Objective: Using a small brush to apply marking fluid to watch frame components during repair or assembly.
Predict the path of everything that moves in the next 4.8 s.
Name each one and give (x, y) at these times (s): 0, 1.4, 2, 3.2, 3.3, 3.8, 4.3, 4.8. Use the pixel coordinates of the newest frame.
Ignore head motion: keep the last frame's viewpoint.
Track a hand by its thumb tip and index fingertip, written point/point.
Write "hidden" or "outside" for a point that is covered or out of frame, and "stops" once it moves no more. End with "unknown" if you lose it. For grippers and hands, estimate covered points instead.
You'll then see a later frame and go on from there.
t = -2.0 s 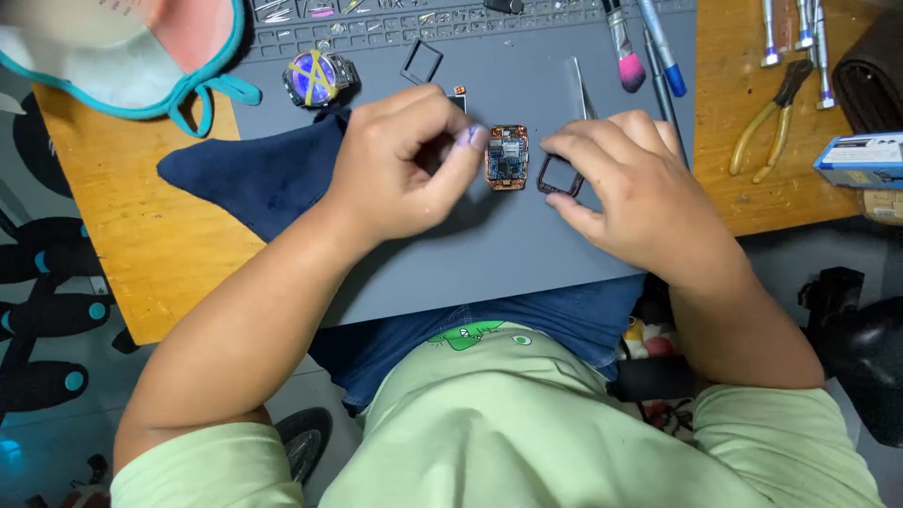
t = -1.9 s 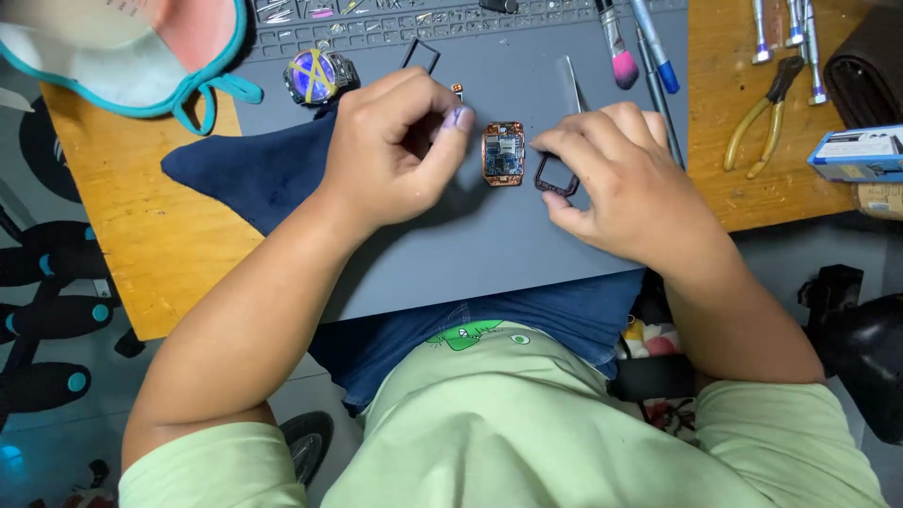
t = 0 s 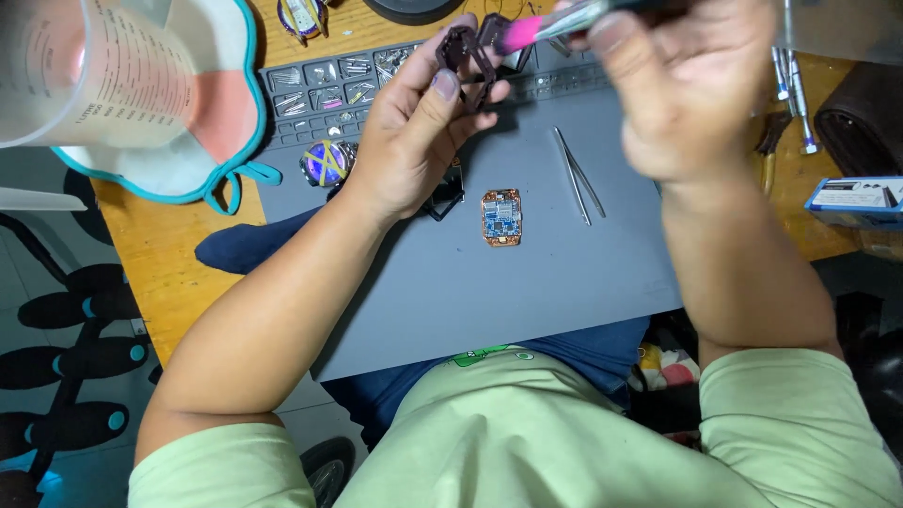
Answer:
dark purple watch frame: (466, 66) (485, 72) (496, 88) (490, 81) (489, 83) (486, 78) (497, 91) (491, 79)
pink-bristled brush with black handle: hidden (554, 86) (574, 60) (554, 109) (566, 103) (534, 115) (576, 69) (562, 80)
left hand: (449, 82)/(463, 24) (483, 106)/(483, 36) (486, 115)/(494, 50) (489, 113)/(495, 46) (490, 115)/(495, 46) (487, 114)/(490, 43) (497, 127)/(499, 54) (492, 120)/(489, 44)

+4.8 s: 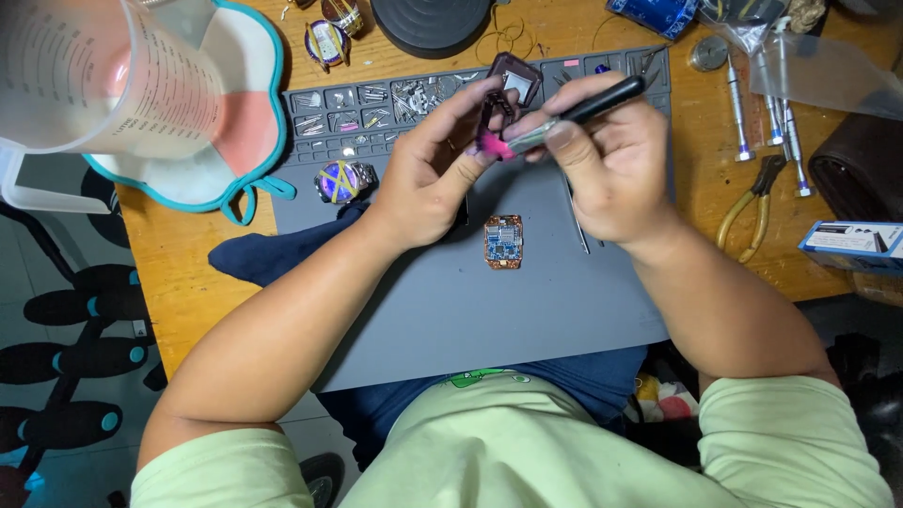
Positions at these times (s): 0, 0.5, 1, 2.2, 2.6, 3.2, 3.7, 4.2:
dark purple watch frame: (495, 116) (497, 130) (485, 133) (519, 172) (519, 143) stops
pink-bristled brush with black handle: (560, 120) (587, 118) (562, 134) (604, 96) (536, 138) (533, 155) (527, 142) (525, 157)
thin rubber band: hidden hidden (553, 127) (609, 96) (533, 138) (530, 154) (532, 140) (526, 158)
left hand: (495, 152)/(495, 84) (497, 156)/(497, 91) (466, 136)/(499, 99) (524, 197)/(528, 131) (481, 154)/(492, 106) (488, 156)/(498, 143) (483, 152)/(491, 143) (500, 163)/(512, 147)
right hand: (561, 119)/(562, 100) (562, 126)/(587, 105) (540, 145)/(549, 129) (637, 91)/(606, 74) (548, 144)/(551, 116) (514, 174)/(526, 137) (535, 143)/(542, 120) (541, 152)/(536, 144)

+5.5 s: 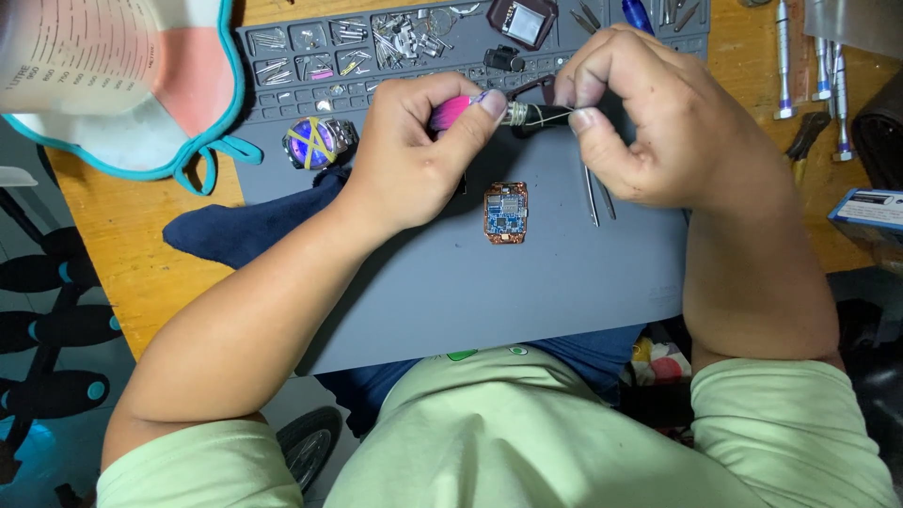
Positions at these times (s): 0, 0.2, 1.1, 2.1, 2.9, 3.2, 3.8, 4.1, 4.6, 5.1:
pink-bristled brush with black handle: (522, 114) (515, 108) (513, 102) (499, 82) (502, 64) (501, 89) (508, 106) (471, 73) (442, 51) (530, 96)
thin rubber band: (539, 116) (535, 109) (554, 102) (549, 66) (586, 87) (545, 104) (519, 135) (536, 112) (532, 90) (630, 74)
left hand: (499, 98)/(476, 142) (492, 88)/(469, 140) (478, 84)/(476, 146) (455, 75)/(470, 129) (479, 91)/(505, 83) (477, 106)/(488, 118) (534, 153)/(509, 141) (498, 116)/(469, 137) (475, 78)/(437, 112) (497, 111)/(506, 116)
right hand: (584, 110)/(589, 103) (588, 99)/(596, 92) (626, 85)/(638, 82) (649, 56)/(655, 50) (603, 53)/(626, 43) (583, 89)/(600, 69) (533, 115)/(559, 77) (585, 103)/(604, 65) (718, 76)/(685, 5) (638, 43)/outside

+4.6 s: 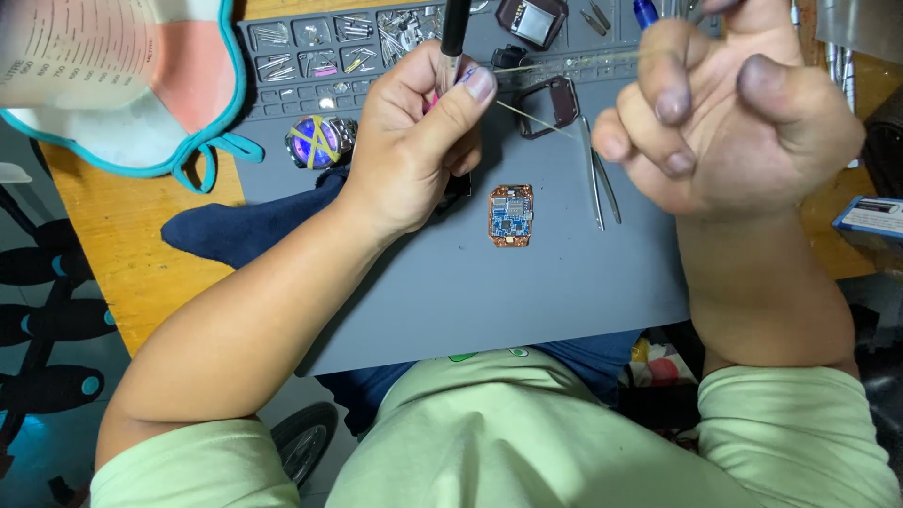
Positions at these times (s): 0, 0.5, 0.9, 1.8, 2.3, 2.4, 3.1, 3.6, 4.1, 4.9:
pink-bristled brush with black handle: (451, 54) (540, 101) (547, 106) (542, 107) (531, 89) (532, 89) (521, 79) (524, 80) (518, 74) (547, 146)
thin rubber band: (543, 96) (641, 80) (597, 62) hidden hidden hidden (521, 107) (525, 124) (528, 109) (541, 142)
left hand: (485, 83)/(445, 116) (506, 116)/(515, 121) (514, 123)/(526, 116) (511, 123)/(531, 91) (511, 121)/(511, 78) (510, 118)/(512, 88) (504, 103)/(514, 95) (501, 98)/(510, 99) (492, 85)/(509, 90) (520, 142)/(530, 157)
right hand: (733, 85)/(703, 12) (650, 49)/outside (574, 103)/outside (533, 128)/(552, 78) (531, 113)/(535, 117) (531, 114)/(536, 118) (533, 118)/(542, 127) (541, 114)/(537, 125) (551, 115)/(565, 144) (573, 127)/(599, 143)

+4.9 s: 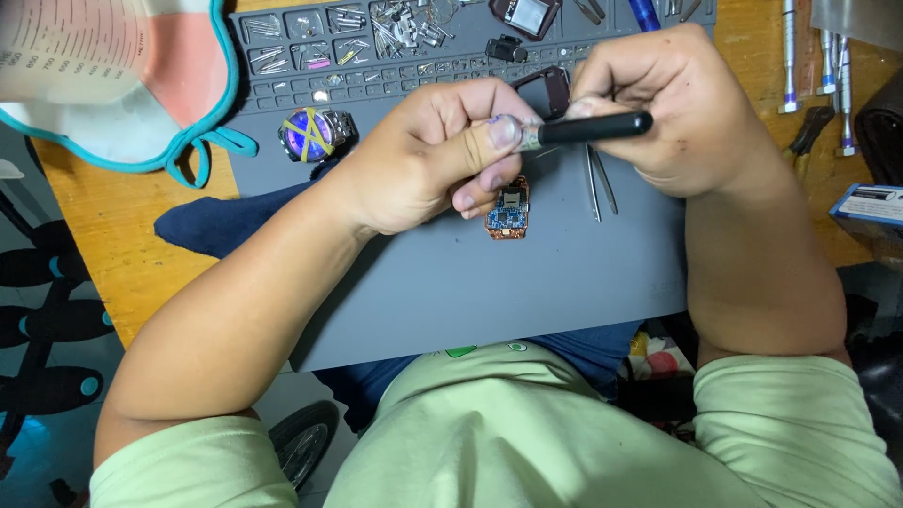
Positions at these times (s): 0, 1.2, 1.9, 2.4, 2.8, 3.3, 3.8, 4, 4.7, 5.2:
pink-bristled brush with black handle: (545, 134) (528, 88) (548, 146) (561, 147) (567, 126) (558, 110) (562, 92) (564, 86) (551, 76) (539, 84)
thin rubber band: (539, 131) (519, 133) (533, 150) (535, 143) (559, 126) (546, 147) (558, 100) (558, 96) (542, 102) (524, 106)
left hand: (518, 130)/(527, 146) (497, 105)/(506, 100) (515, 147)/(501, 161) (514, 117)/(504, 137) (520, 141)/(530, 127) (527, 178)/(533, 156) (539, 146)/(544, 130) (536, 140)/(550, 134) (533, 140)/(544, 139) (494, 104)/(504, 93)
right hand: (570, 116)/(596, 132) (533, 86)/(536, 136) (552, 134)/(539, 139) (564, 140)/(553, 136) (579, 112)/(559, 108) (565, 96)/(559, 96) (581, 75)/(561, 82) (583, 75)/(564, 76) (565, 79)/(554, 60) (541, 85)/(546, 69)

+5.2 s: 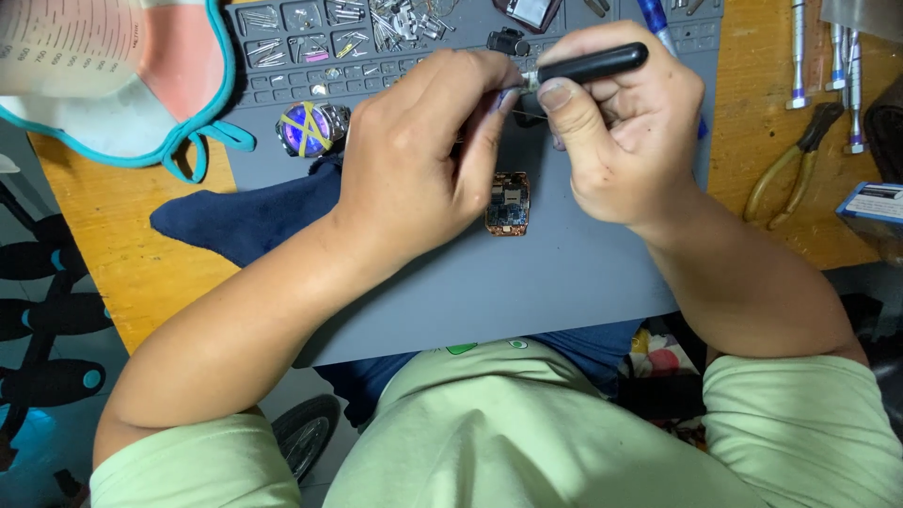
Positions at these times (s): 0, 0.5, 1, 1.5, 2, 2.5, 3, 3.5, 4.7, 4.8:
pink-bristled brush with black handle: (543, 76) (557, 88) (545, 110) (530, 129) (531, 132) (556, 98) (533, 90) (556, 109) (570, 157) (568, 154)
thin rubber band: (528, 99) (537, 105) (528, 103) (517, 113) (515, 114) (552, 101) (529, 93) (559, 116) (569, 148) (567, 147)
left hand: (497, 96)/(507, 85) (506, 86)/(501, 99) (509, 88)/(508, 98) (495, 91)/(503, 92) (481, 90)/(496, 90) (543, 135)/(542, 128) (501, 108)/(524, 137) (520, 133)/(516, 128) (506, 159)/(519, 152) (514, 160)/(535, 148)
right hand: (545, 77)/(550, 60) (560, 66)/(555, 80) (551, 90)/(542, 97) (541, 111)/(526, 115) (545, 112)/(532, 121) (578, 89)/(552, 88) (550, 84)/(538, 101) (603, 69)/(580, 90) (594, 89)/(597, 101) (599, 90)/(600, 102)

